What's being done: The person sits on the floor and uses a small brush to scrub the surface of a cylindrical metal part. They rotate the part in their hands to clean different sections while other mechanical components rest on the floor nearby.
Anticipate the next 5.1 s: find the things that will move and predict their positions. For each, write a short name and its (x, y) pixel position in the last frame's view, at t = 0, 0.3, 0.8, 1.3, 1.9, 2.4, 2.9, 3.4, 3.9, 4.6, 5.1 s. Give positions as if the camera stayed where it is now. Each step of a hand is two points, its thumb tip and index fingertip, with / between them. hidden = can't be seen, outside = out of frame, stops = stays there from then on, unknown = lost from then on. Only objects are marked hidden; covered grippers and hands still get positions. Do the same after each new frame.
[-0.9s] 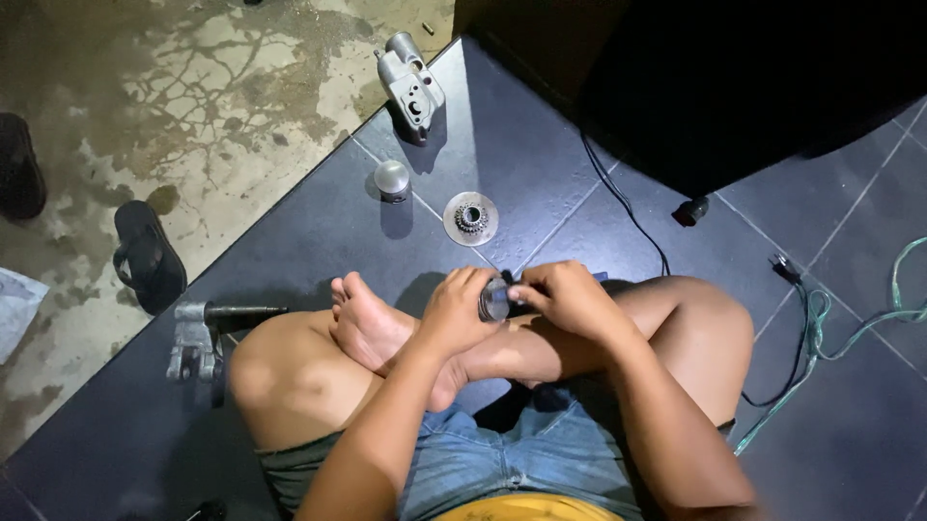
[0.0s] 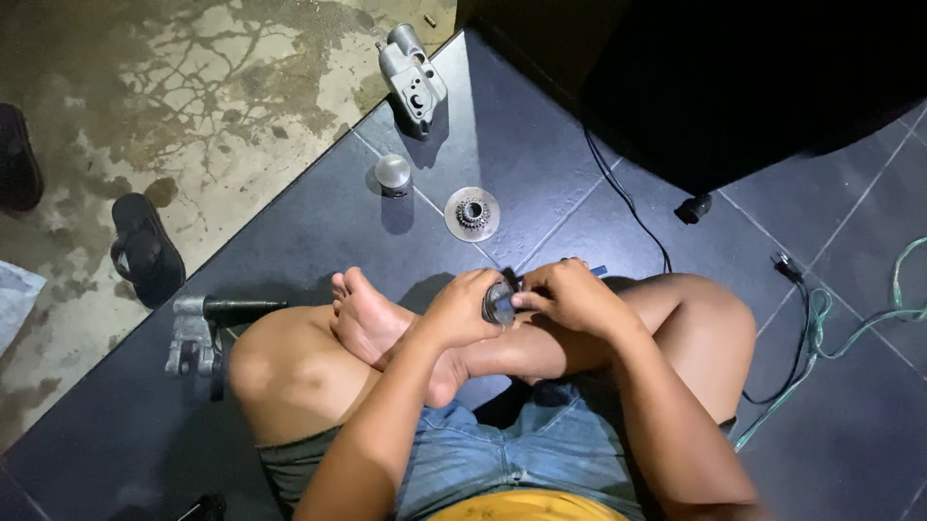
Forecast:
right hand: (512, 302)/(527, 299) (513, 301)/(528, 296) (514, 307)/(529, 299) (515, 302)/(526, 296) (514, 306)/(533, 303) (513, 302)/(527, 300) (521, 282)/(534, 283) (523, 276)/(535, 275) (518, 296)/(527, 295) (516, 278)/(532, 280) (517, 291)/(530, 289)

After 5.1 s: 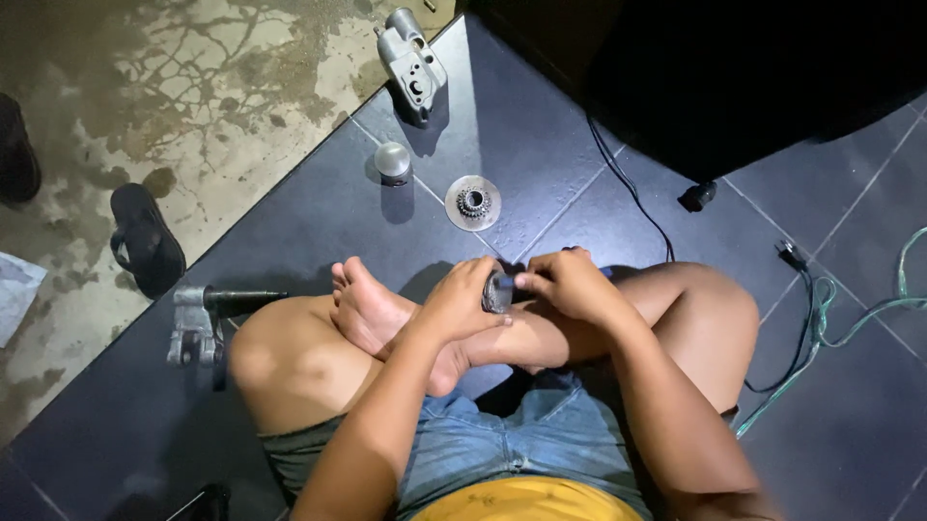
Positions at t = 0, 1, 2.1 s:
right hand: (517, 281)/(530, 279) (511, 296)/(523, 297) (517, 281)/(528, 293)

